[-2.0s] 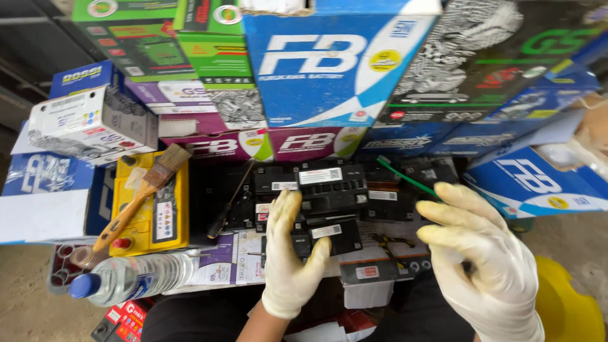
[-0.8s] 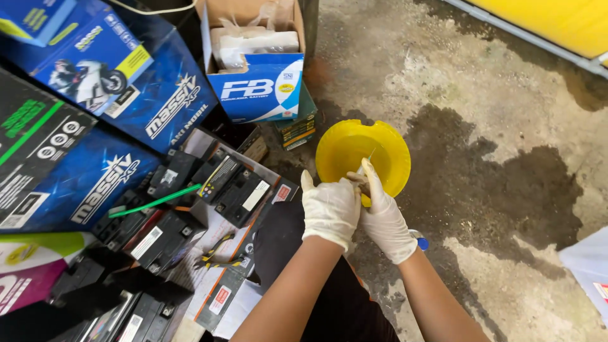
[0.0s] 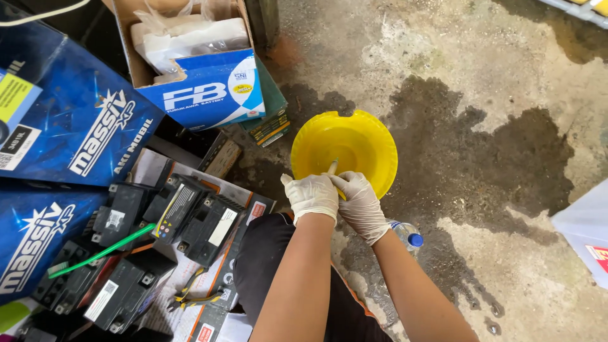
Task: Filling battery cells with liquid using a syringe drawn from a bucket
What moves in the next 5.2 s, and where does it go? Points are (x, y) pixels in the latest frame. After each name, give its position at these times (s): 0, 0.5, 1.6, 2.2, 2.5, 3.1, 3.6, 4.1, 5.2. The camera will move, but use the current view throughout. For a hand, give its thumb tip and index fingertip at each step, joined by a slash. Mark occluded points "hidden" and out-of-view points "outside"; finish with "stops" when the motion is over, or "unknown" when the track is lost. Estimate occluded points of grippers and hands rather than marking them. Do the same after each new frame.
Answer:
left hand: (327, 185)/(326, 196) (332, 185)/(329, 194) (336, 189)/(327, 197) (337, 193)/(325, 200) stops
right hand: (331, 194)/(326, 181) (332, 192)/(332, 183) (334, 188)/(332, 173) (340, 186)/(334, 171) (340, 185)/(334, 171) (339, 182)/(335, 171) stops

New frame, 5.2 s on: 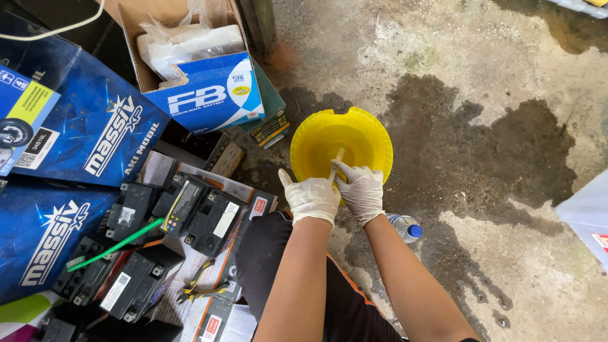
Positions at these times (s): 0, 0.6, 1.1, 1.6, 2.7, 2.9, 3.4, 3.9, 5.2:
clear plastic syringe with green needle hub: (335, 166) (335, 166) (335, 167) (334, 168) (299, 265) outside outside outside outside
left hand: (336, 188)/(314, 195) (337, 189)/(315, 195) (337, 188)/(315, 195) (335, 187)/(318, 198) (232, 338)/(227, 296) outside outside outside outside
right hand: (336, 175)/(335, 166) (336, 175)/(335, 167) (335, 175)/(335, 167) (337, 178)/(335, 168) (301, 275)/(288, 275) outside outside outside outside

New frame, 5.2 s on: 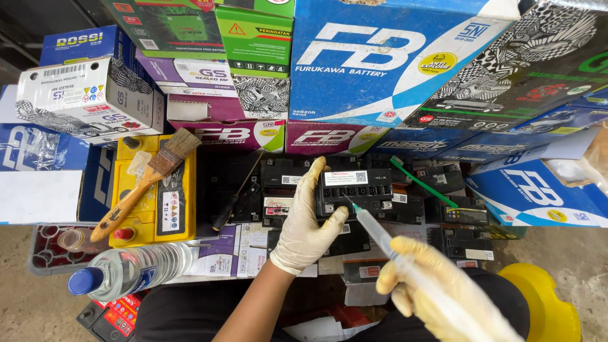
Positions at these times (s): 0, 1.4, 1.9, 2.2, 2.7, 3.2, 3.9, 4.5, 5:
clear plastic syringe with green needle hub: (394, 251) (393, 221) (393, 221) (391, 221) (390, 221) (389, 220) stops
right hand: (422, 281)/(387, 250) (485, 242)/(387, 208) (481, 234)/(388, 208) (479, 235)/(388, 207) (472, 234)/(387, 209) (467, 233)/(387, 211) (459, 234)/(388, 212) (454, 237)/(390, 213) (449, 233)/(390, 214)

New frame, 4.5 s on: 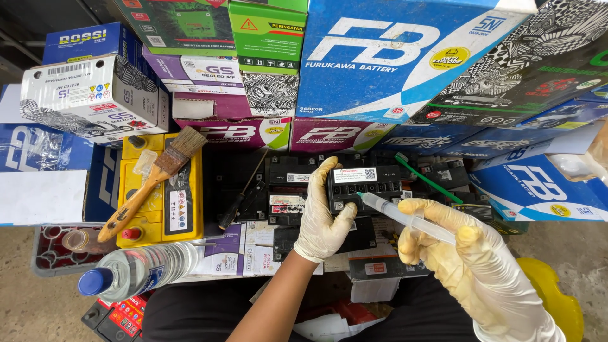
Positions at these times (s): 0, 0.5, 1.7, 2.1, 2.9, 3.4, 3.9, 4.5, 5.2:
clear plastic syringe with green needle hub: (400, 216) (398, 215) (394, 215) (394, 215) (391, 214) (389, 212) (388, 212) (387, 210) (404, 178)
right hand: (471, 230)/(402, 208) (465, 226)/(402, 208) (452, 228)/(403, 212) (450, 228)/(401, 212) (440, 228)/(402, 215) (437, 225)/(400, 214) (434, 225)/(405, 217) (426, 215)/(402, 211) (439, 170)/(420, 141)

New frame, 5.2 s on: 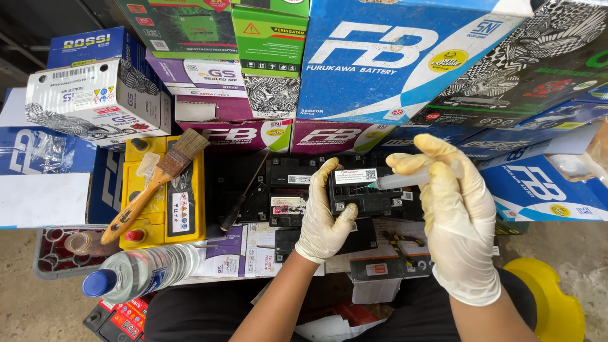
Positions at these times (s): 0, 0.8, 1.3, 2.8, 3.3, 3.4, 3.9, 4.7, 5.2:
clear plastic syringe with green needle hub: (407, 179) (394, 166) (378, 169) (400, 147) (412, 146) (435, 148) (425, 157) (429, 162) (517, 271)
left hand: (351, 204)/(332, 162) (352, 203)/(333, 163) (352, 203)/(334, 163) (351, 203)/(334, 163) (353, 203)/(334, 163) (353, 204)/(334, 162) (355, 204)/(335, 162) (356, 204)/(334, 161) (394, 262)/(374, 220)
right hand: (442, 170)/(422, 142) (427, 139)/(409, 110) (419, 134)/(403, 103) (433, 126)/(407, 112) (434, 135)/(409, 124) (462, 144)/(422, 135) (457, 137)/(417, 156) (442, 157)/(424, 151) (491, 270)/(521, 263)

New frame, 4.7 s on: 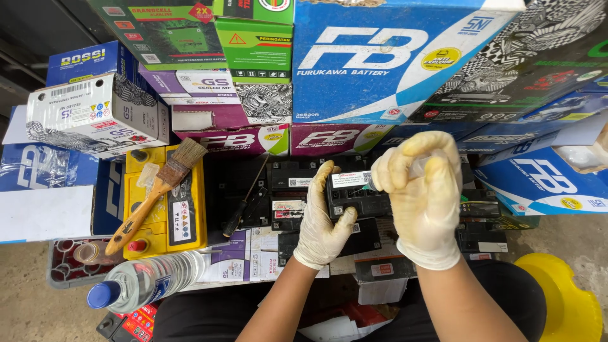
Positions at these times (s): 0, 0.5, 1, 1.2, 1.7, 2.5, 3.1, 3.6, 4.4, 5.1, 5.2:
clear plastic syringe with green needle hub: (418, 167) (518, 275) outside outside (588, 330) (570, 317) (561, 310) (558, 308) stops
left hand: (351, 208)/(328, 165) (390, 267)/(368, 225) outside outside (573, 328)/(544, 321) (561, 312)/(536, 311) (555, 312)/(535, 312) (556, 314)/(536, 311) (557, 313)/(536, 310) (561, 316)/(539, 311) (562, 316)/(540, 310)
right hand: (431, 162)/(412, 156) (491, 272)/(521, 266) outside outside (563, 331)/outside (538, 316)/(553, 304) (542, 307)/(544, 306) (532, 313)/(539, 306) (525, 310)/(534, 303) stops

